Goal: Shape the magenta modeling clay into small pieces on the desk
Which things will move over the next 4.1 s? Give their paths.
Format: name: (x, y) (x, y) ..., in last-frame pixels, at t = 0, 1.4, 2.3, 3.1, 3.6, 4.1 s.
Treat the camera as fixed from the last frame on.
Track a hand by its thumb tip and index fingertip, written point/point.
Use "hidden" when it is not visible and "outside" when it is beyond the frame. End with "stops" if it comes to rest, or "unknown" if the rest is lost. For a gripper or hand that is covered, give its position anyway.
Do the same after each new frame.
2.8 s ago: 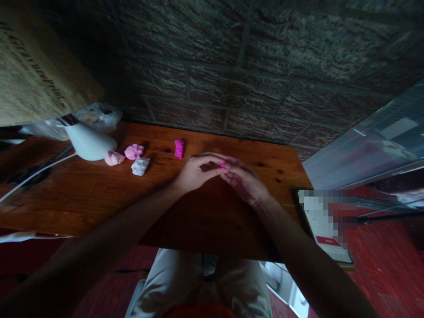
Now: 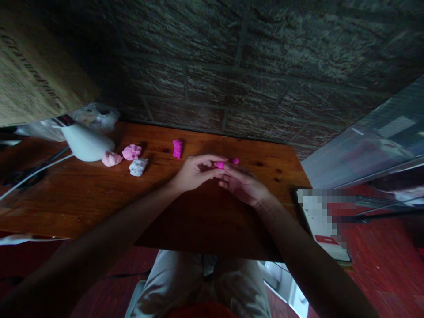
small magenta clay piece: (236, 161) (250, 154) (226, 161) stops
left hand: (223, 171)/(227, 161) (229, 167)/(228, 162) (224, 167)/(225, 161) (223, 164)/(226, 157) stops
right hand: (223, 165)/(219, 165) (246, 161)/(247, 150) (228, 166)/(228, 157) stops

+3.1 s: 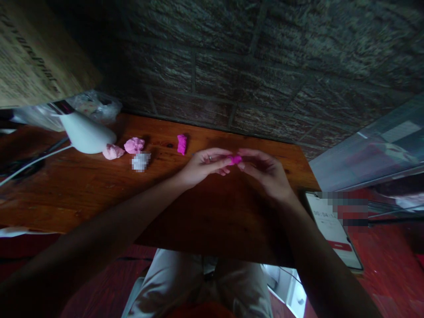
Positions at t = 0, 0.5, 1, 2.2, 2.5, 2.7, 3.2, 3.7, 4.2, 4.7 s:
right hand: (238, 167)/(239, 154) (238, 165)/(239, 155) (237, 166)/(236, 156) (236, 164)/(236, 156) (239, 161)/(238, 154) (239, 161)/(237, 154) (235, 162)/(233, 156) (238, 161)/(238, 155) (242, 160)/(241, 152) (242, 158)/(240, 155)

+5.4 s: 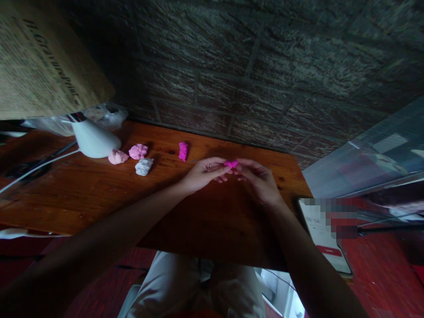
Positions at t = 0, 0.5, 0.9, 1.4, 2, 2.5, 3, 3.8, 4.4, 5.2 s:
left hand: (232, 169)/(233, 166) (233, 168)/(232, 170) (230, 160)/(231, 170) (235, 175)/(231, 164) (233, 171)/(231, 163) (235, 170)/(232, 166) (230, 163)/(228, 161) (228, 164)/(229, 160) (229, 170)/(227, 161) (229, 167)/(227, 158)

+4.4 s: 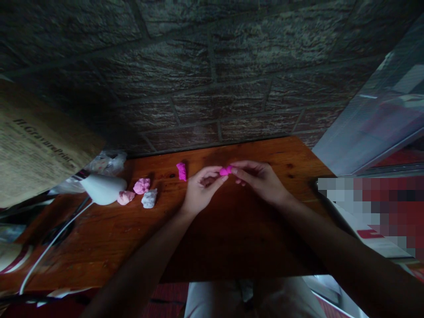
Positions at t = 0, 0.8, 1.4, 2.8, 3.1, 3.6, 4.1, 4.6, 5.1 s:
left hand: (227, 178)/(223, 169) (225, 176)/(222, 166) (225, 176)/(222, 168) (227, 176)/(230, 172) (227, 175)/(231, 177) (226, 173)/(233, 180) (223, 168)/(235, 185) (230, 178)/(233, 174) (231, 180)/(234, 176)

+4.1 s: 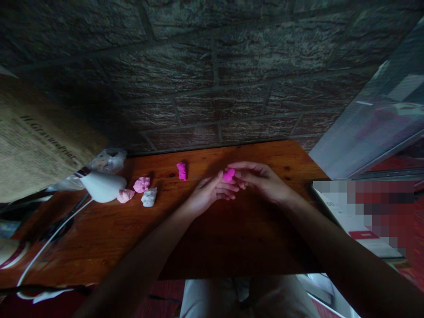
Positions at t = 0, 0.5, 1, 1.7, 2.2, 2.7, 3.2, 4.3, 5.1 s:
oblong magenta clay block: (182, 171) (182, 171) (182, 171) (182, 171) (182, 171) (185, 168) (199, 170) stops
left hand: (223, 169)/(235, 185) (230, 179)/(233, 175) (231, 181)/(234, 177) (233, 184)/(233, 174) (230, 179)/(226, 172) (191, 170)/(190, 160) (225, 182)/(225, 165) (228, 186)/(226, 172) (229, 186)/(227, 173)
right hand: (235, 175)/(228, 167) (236, 171)/(230, 165) (232, 172)/(227, 167) (235, 170)/(231, 168) (230, 179)/(226, 167) (229, 183)/(225, 173) (229, 182)/(225, 172) (235, 175)/(239, 171) (232, 173)/(230, 172)

